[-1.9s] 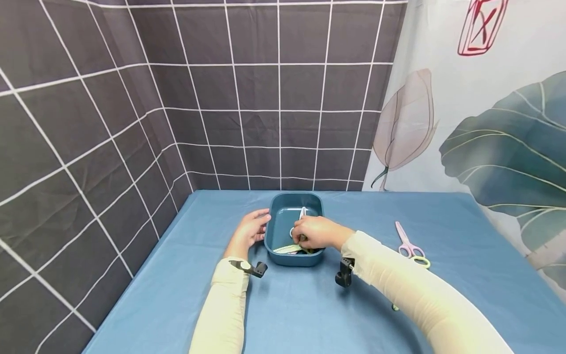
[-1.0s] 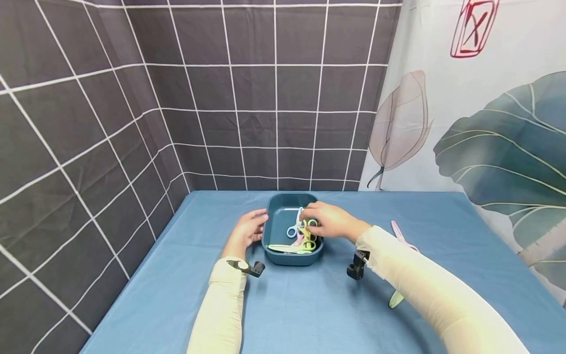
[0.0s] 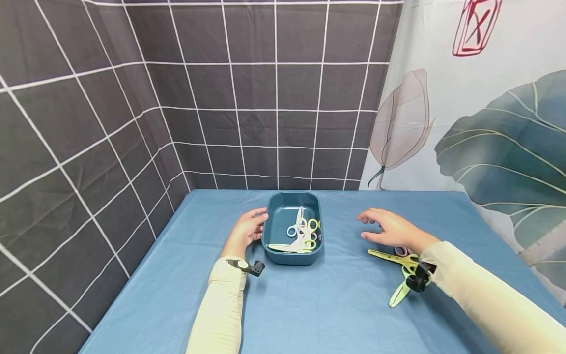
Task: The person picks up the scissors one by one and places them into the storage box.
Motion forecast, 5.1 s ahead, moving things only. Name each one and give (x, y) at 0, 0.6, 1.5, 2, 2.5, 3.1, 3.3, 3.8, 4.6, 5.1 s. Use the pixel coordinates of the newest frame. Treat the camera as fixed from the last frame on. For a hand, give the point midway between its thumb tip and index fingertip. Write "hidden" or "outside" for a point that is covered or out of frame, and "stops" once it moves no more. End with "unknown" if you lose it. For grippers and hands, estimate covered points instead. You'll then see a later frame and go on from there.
pink scissors: (402, 250) (402, 250) (400, 238) (401, 236) (393, 233) (355, 215) (339, 210) (311, 210) (295, 222) (284, 231)
right hand: (363, 229) (383, 234) (393, 244) (395, 241) (387, 237) (352, 220) (337, 216) (310, 216) (294, 233) (295, 228)

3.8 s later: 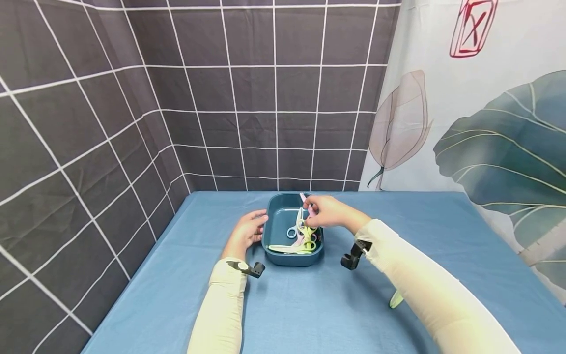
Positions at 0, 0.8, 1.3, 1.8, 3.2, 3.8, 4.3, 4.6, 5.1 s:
pink scissors: (310, 210) (294, 223) (283, 232) stops
yellow scissors: (392, 256) (392, 256) (392, 256) hidden (398, 259) (397, 259) (387, 250) (375, 240) (345, 224)
right hand: (309, 217) (294, 234) (294, 229) (306, 218) (387, 256) (403, 263) (390, 253) (378, 244) (348, 226)

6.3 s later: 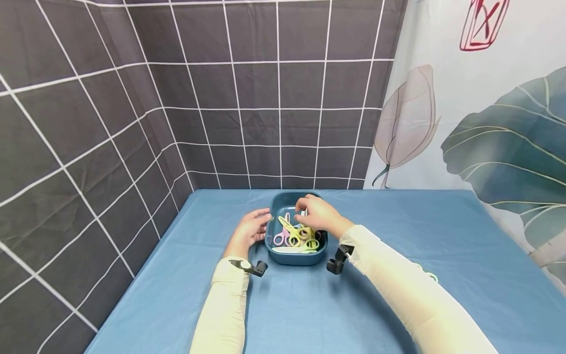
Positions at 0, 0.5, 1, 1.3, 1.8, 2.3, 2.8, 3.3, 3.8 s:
light green scissors: (429, 276) (429, 276) (429, 276) (429, 276) (425, 292) (423, 292) (412, 276) (395, 254) (351, 225)
right hand: (300, 216) (336, 217) (376, 240) (395, 259) (405, 281) (407, 286) (399, 272) (382, 251) (343, 225)

